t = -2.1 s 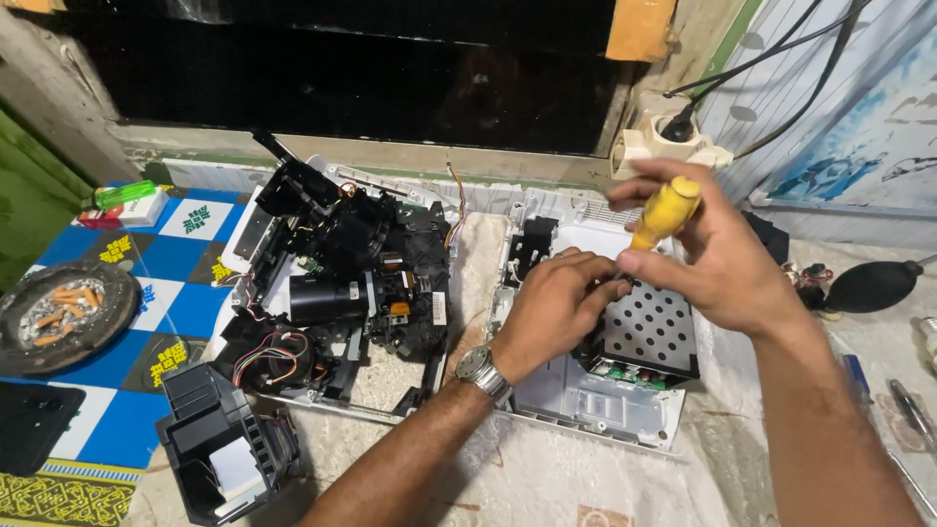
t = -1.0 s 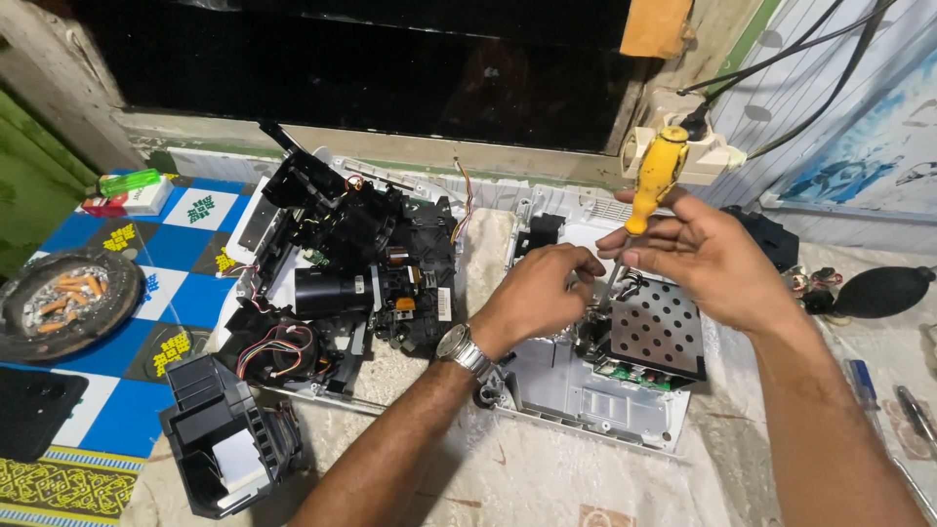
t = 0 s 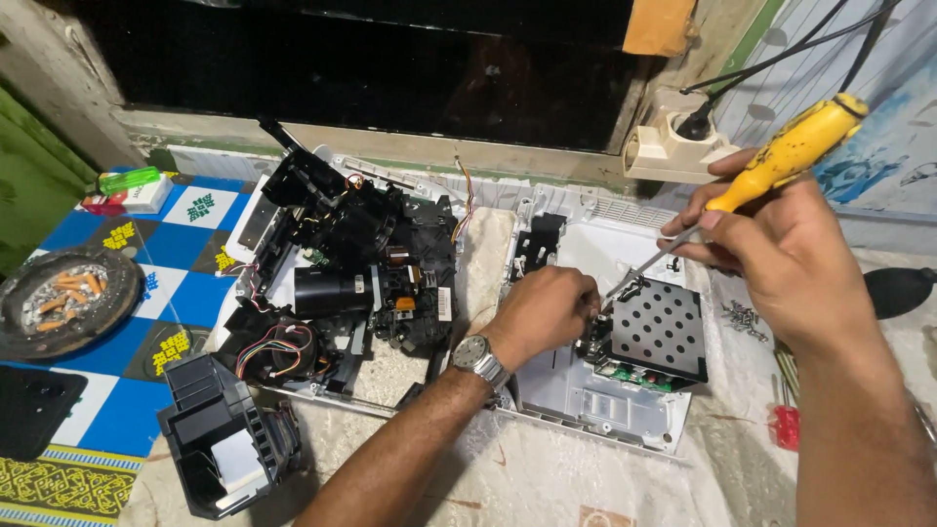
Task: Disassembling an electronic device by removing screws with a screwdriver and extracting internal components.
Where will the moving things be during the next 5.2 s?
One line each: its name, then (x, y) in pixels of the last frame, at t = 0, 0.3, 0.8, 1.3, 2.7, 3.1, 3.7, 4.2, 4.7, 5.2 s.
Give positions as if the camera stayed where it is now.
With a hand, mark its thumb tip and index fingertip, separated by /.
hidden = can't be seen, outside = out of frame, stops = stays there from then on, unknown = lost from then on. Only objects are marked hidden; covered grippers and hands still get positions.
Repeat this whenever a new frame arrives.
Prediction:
yellow-handled screwdriver: (728, 202) (733, 207) (687, 235) (662, 267) (665, 288) (663, 291) (656, 287) (650, 267) stops
left hand: (578, 311)/(592, 316) (587, 313)/(594, 316) (573, 315)/(591, 317) (573, 328)/(584, 324) (570, 326)/(592, 314) (568, 318)/(592, 307) (573, 252)/(580, 281) (578, 262)/(589, 286) (636, 311)/(644, 309) (643, 307)/(619, 300)
right hand: (710, 216)/(712, 174) (714, 214)/(716, 185) (672, 255)/(700, 184) (653, 291)/(652, 247) (669, 254)/(665, 269) (663, 268)/(678, 255) (655, 264)/(666, 250) (669, 235)/(657, 180) (669, 227)/(671, 189) (678, 240)/(673, 182)

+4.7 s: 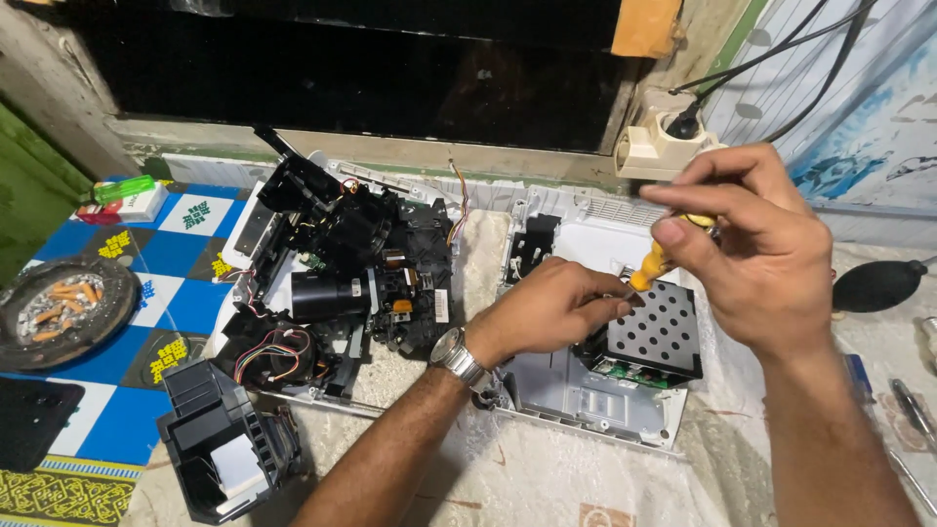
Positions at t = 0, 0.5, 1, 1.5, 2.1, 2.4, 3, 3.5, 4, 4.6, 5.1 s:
yellow-handled screwdriver: (653, 263) (646, 263) (642, 255) (652, 257) (668, 250) (735, 230) outside outside outside (687, 266) (639, 269)
left hand: (629, 307)/(637, 305) (636, 303)/(612, 297) (647, 311)/(607, 299) (639, 312)/(610, 302) (642, 314)/(615, 305) (623, 319)/(600, 309) (707, 308)/(698, 306) (743, 330)/(742, 318) (746, 304)/(755, 309) (628, 332)/(638, 307) (602, 332)/(606, 317)
right hand: (657, 224)/(659, 187) (667, 236)/(660, 179) (644, 226)/(661, 183) (651, 231)/(668, 165) (679, 236)/(696, 148) (769, 203)/(824, 117) outside outside outside (685, 241)/(729, 175) (630, 251)/(655, 204)

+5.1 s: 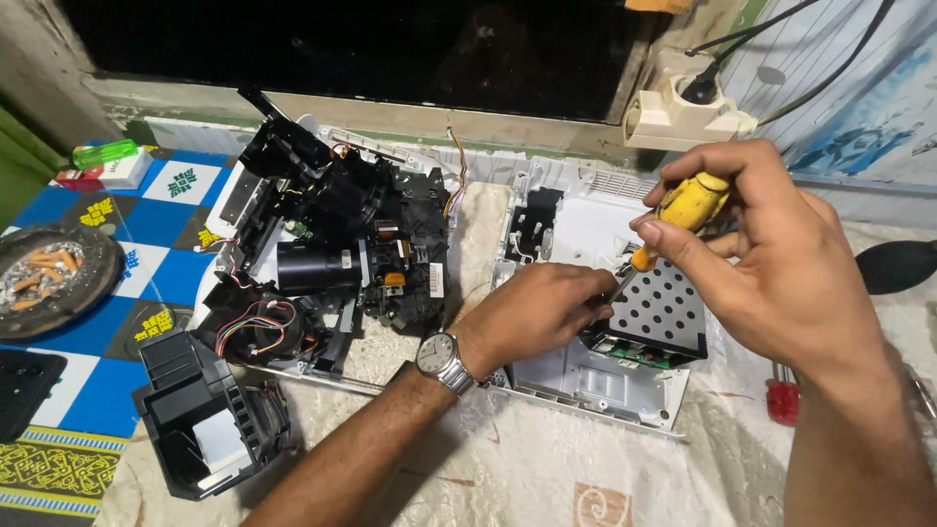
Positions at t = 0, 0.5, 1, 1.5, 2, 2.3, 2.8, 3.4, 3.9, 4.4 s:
yellow-handled screwdriver: (654, 246) (654, 250) (658, 248) (663, 258) (673, 251) (673, 250) (662, 242) (654, 248) (644, 242) (672, 237)
left hand: (609, 313)/(614, 298) (605, 310)/(620, 292) (591, 310)/(619, 295) (604, 314)/(610, 307) (620, 296)/(634, 285) (630, 301)/(625, 288) (625, 295)/(638, 274) (642, 295)/(633, 271) (639, 300)/(624, 290) (636, 296)/(631, 276)
right hand: (646, 226)/(675, 175) (645, 232)/(680, 179) (641, 242)/(679, 186) (667, 252)/(657, 180) (662, 239)/(661, 159) (704, 241)/(676, 179) (686, 219)/(662, 186) (690, 215)/(654, 164) (660, 230)/(661, 156) (691, 231)/(704, 145)

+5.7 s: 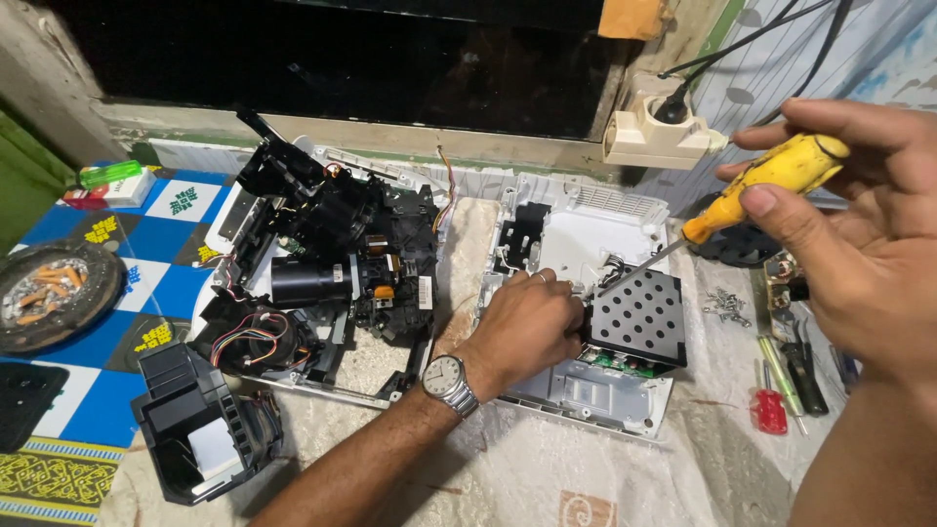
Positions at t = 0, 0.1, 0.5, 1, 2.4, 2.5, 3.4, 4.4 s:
yellow-handled screwdriver: (710, 222) (715, 220) (735, 215) (849, 201) (870, 192) (860, 198) (785, 243) (767, 270)
left hand: (574, 348)/(562, 345) (571, 344)/(563, 342) (560, 332)/(569, 342) (580, 327)/(569, 316) (722, 364)/(675, 368) (717, 350)/(656, 337) (692, 331)/(660, 277) (626, 370)/(645, 263)
right hand: (755, 191)/(798, 116) (763, 187)/(806, 109) (782, 181)/(836, 108) (905, 165)/outside (807, 225)/(805, 174) (811, 226)/(794, 181) (774, 211)/(871, 120) (761, 266)/(768, 240)

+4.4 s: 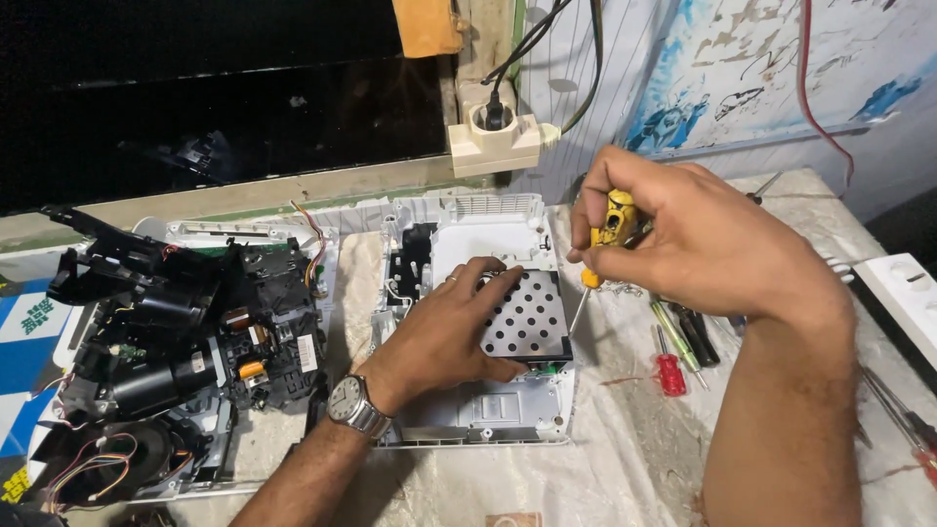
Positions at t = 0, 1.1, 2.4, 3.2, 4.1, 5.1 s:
yellow-handled screwdriver: (597, 263) (597, 258) (615, 277) (613, 281) (631, 279) (629, 279)
left hand: (524, 379)/(521, 267) (522, 380)/(521, 267) (583, 331)/(582, 326) (608, 335)/(591, 333) (586, 347)/(617, 303) (619, 340)/(584, 331)
right hand: (592, 260)/(590, 234) (589, 251)/(590, 228) (580, 251)/(566, 234) (631, 282)/(607, 212) (659, 270)/(659, 198) (845, 399)/(851, 400)

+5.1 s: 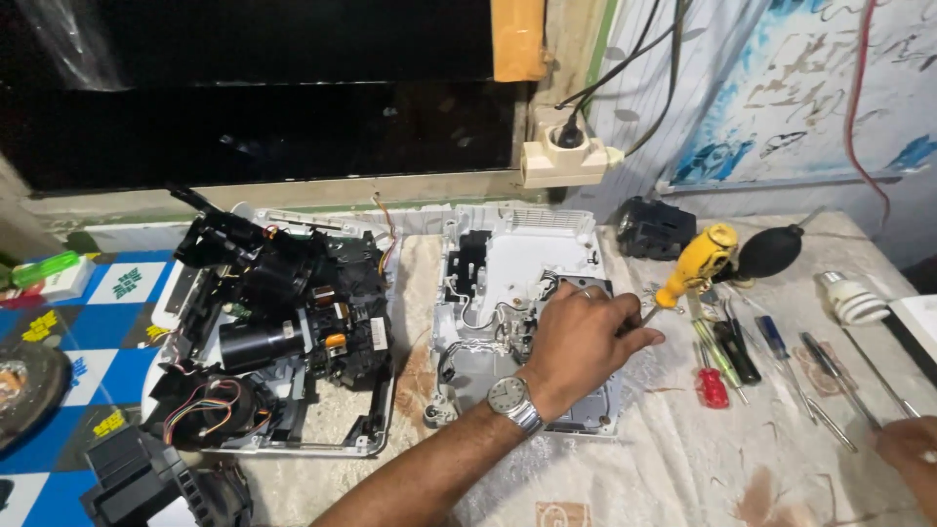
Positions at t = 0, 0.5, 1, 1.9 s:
black tweezers: (736, 348) (736, 348) (733, 344) (492, 401)
left hand: (667, 340)/(631, 332) (663, 347)/(635, 333) (670, 349)/(640, 329) (564, 348)/(579, 326)

